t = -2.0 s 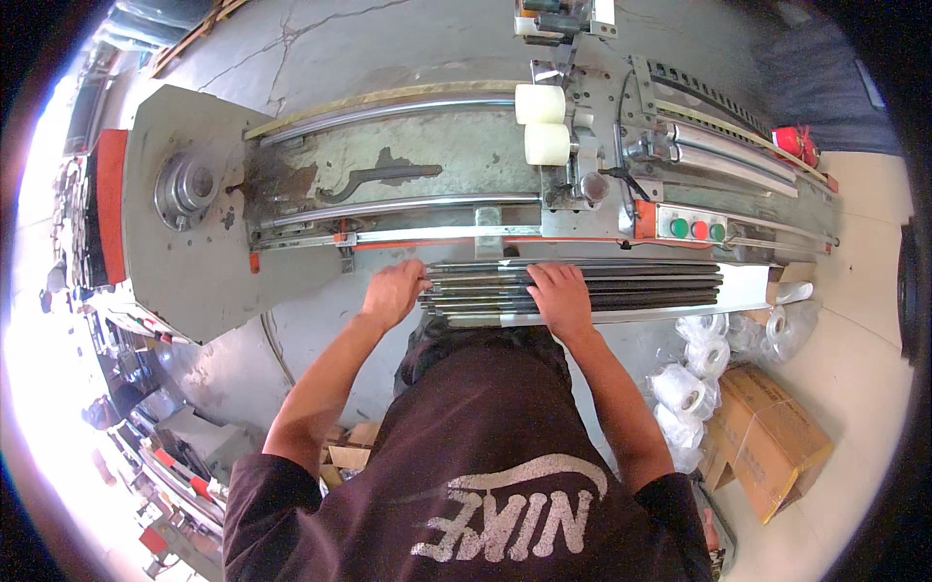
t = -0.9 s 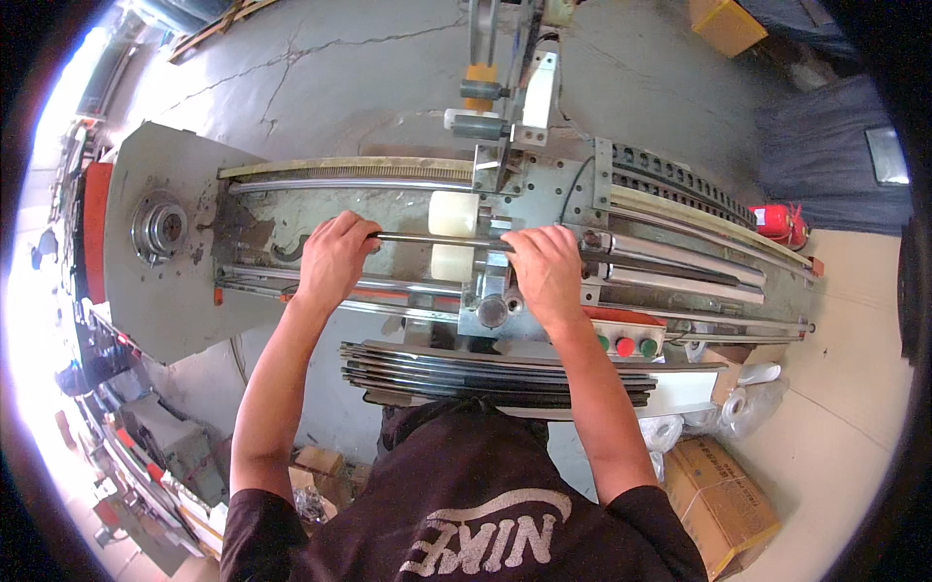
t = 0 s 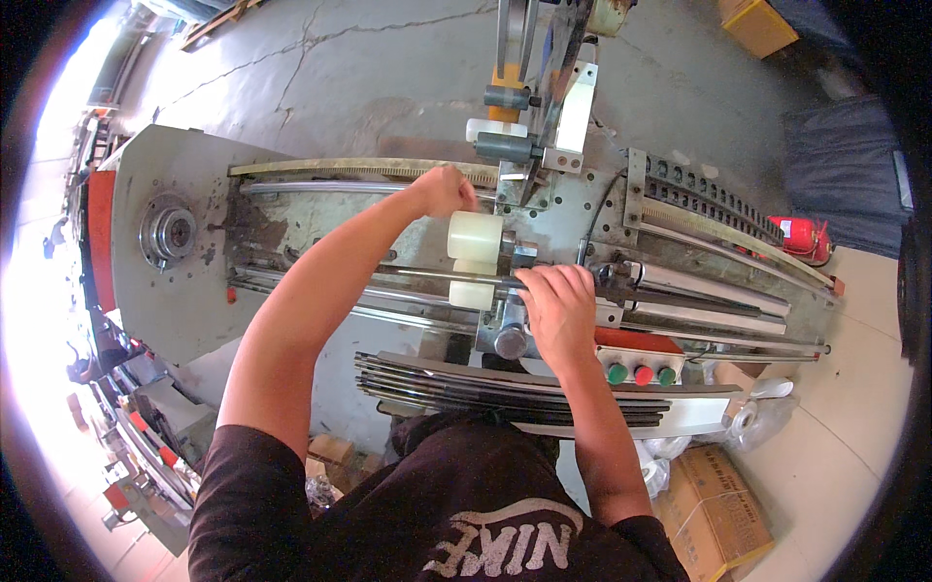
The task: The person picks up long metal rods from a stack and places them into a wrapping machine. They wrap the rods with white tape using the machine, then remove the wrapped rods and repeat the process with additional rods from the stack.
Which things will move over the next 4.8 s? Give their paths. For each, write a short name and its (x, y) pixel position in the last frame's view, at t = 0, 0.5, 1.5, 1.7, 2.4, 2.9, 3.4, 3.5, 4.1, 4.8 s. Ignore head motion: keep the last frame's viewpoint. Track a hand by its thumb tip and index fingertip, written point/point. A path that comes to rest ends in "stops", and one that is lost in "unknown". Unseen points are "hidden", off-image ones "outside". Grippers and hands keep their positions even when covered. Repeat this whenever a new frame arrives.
long dark metal rod: (556, 287) (552, 304) (552, 284) (551, 290) (552, 289) (550, 294) (554, 285) (550, 283) (571, 273) (549, 267)
thin translucent wrapping tape strip: (488, 192) (466, 211) (482, 206) (482, 205) (483, 204) (483, 204) (484, 204) (484, 205) (484, 205) hidden
left hand: (471, 210)/(470, 209) (438, 290)/(441, 290) (474, 297)/(448, 285) (470, 294)/(450, 275) (466, 284)/(462, 237) (451, 290)/(466, 239) (468, 292)/(473, 262) (471, 306)/(474, 265) (459, 304)/(472, 255) (466, 294)/(480, 250)
right hand: (523, 292)/(522, 272) (522, 310)/(519, 293) (523, 290)/(521, 270) (525, 297)/(523, 274) (522, 295)/(522, 277) (517, 299)/(518, 279) (529, 290)/(536, 279) (530, 290)/(537, 277) (617, 373)/(650, 352) (520, 400)/(519, 378)

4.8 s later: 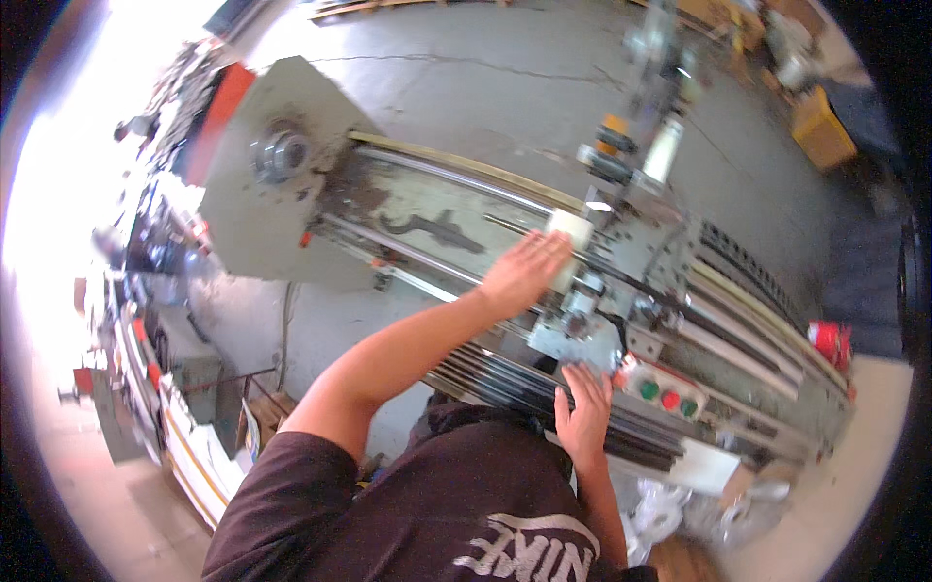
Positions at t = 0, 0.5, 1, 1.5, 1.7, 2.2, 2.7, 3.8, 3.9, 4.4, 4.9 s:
long dark metal rod: (619, 275) (576, 254) (464, 210) (414, 191) (417, 194) (402, 185) (401, 186) (396, 182) (399, 184) (390, 179) (374, 180)
sliding machine carriage with white rollers: (619, 284) (579, 261) (451, 213) (358, 183) stops
left hand: (544, 283)/(568, 246) (513, 265)/(532, 232) (407, 216)/(423, 189) (323, 194)/(333, 161) (321, 195)/(331, 161) (322, 196)/(326, 159) (318, 186)/(328, 158) (329, 186)/(334, 156) stops
right hand: (563, 391)/(569, 370) (499, 371)/(505, 353) (389, 312)/(398, 296) (370, 290)/(379, 261) (450, 254)/(491, 237) (552, 265)/(594, 249) (535, 261)/(569, 237) (511, 247)/(537, 221) (512, 246)/(537, 219) (498, 238)/(519, 212) (468, 234)/(492, 210)

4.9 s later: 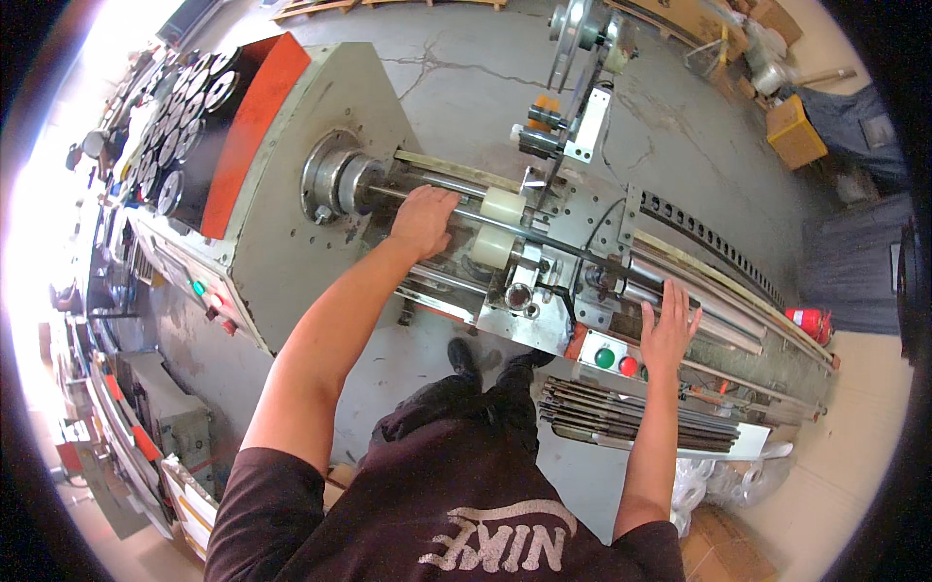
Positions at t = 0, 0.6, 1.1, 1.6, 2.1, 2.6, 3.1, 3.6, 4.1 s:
long dark metal rod: (530, 236) (513, 231) (503, 227) (488, 223) (481, 223) (464, 218) (449, 208) (442, 205) (441, 203)
left hand: (446, 235)/(454, 197) (430, 231)/(439, 192) (452, 239)/(459, 213) (423, 227)/(430, 194) (439, 236)/(441, 212) (473, 250)/(477, 217) (412, 223)/(420, 182) (493, 254)/(506, 218) (392, 209)/(395, 182)
right hand: (647, 305)/(669, 282) (627, 299)/(653, 277) (621, 294)/(648, 275) (609, 289)/(637, 268) unknown

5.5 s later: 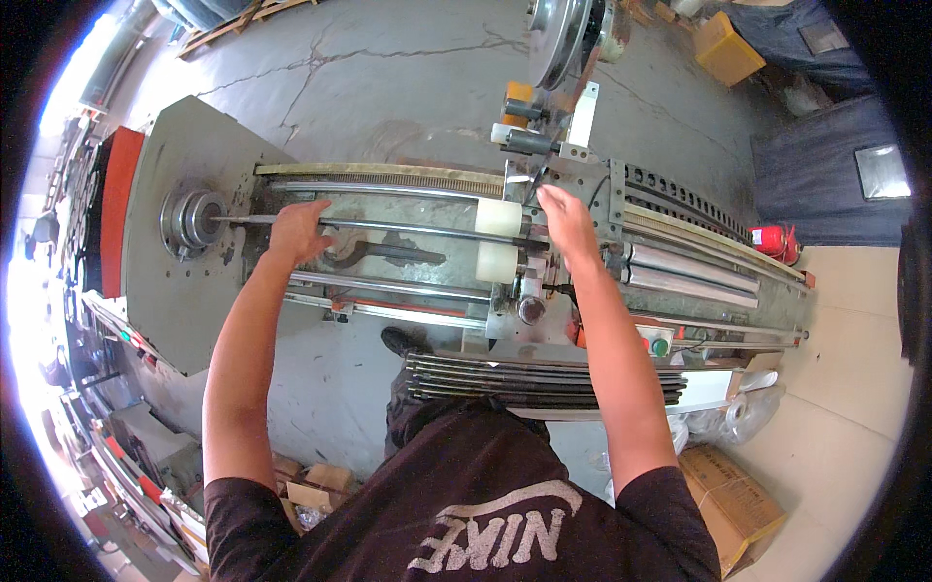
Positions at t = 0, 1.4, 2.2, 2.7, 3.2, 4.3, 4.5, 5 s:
small piece of white tape: hidden hidden hidden (547, 298) (560, 322) (504, 243) (511, 241) (511, 252)
left hand: (330, 241)/(327, 203) (474, 253)/(482, 232) (471, 259)/(477, 220) (488, 247)/(492, 191) (496, 234)/(497, 197) (505, 229)/(495, 237) (504, 230)/(496, 238) (499, 223)/(489, 219)
right hand: (536, 195)/(538, 191) (535, 224)/(524, 228) (562, 321)/(564, 297) (551, 312)/(546, 295) (557, 328)/(564, 317) (503, 250)/(515, 252) (519, 241)/(528, 241) (538, 248)/(527, 252)

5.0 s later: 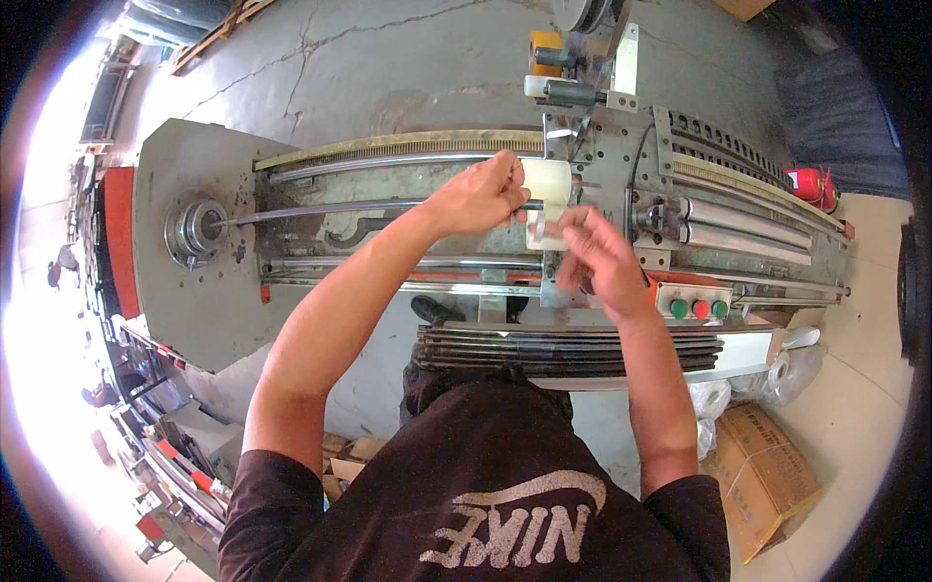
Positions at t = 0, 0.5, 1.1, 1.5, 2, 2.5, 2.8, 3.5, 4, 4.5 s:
long dark metal rod: (376, 205) (366, 209) (386, 201) (395, 202) (381, 215) (389, 215) (423, 195) (584, 331) (565, 329) (565, 329)
left hand: (524, 193)/(511, 190) (529, 195)/(511, 192) (532, 205)/(527, 203) (525, 206)/(513, 201) (530, 222)/(519, 214) (444, 223)/(441, 181) (271, 217)/(262, 206) (447, 337)/(442, 326) (429, 334)/(421, 337) (433, 332)/(430, 338)
right hand: (570, 223)/(559, 228) (565, 226)/(554, 225) (528, 219)/(522, 224) (581, 323)/(582, 304) (574, 309)/(577, 294) (455, 208)/(448, 205) (491, 188)/(483, 197) (704, 327)/(694, 328) (632, 335)/(636, 328) (550, 357)/(555, 340)

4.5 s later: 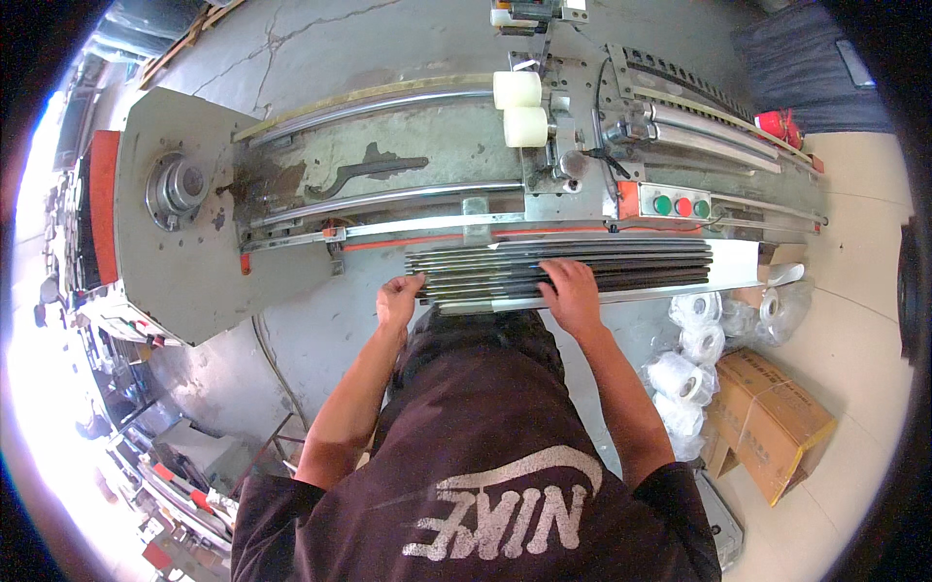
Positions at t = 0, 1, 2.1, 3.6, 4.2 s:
long dark metal rod: (561, 271) (613, 130) (592, 132) stops
thin translucent wrapping tape strip: hidden hidden (479, 111) (514, 74) (509, 77)
left hand: (421, 275)/(417, 284) (412, 136)/(413, 139) (469, 131)/(468, 129) (521, 136)/(514, 120) (518, 144)/(512, 103)
right hand: (544, 284)/(546, 266) (576, 138)/(574, 119) (568, 141)/(566, 123) (574, 139)/(568, 118) (574, 136)/(570, 118)

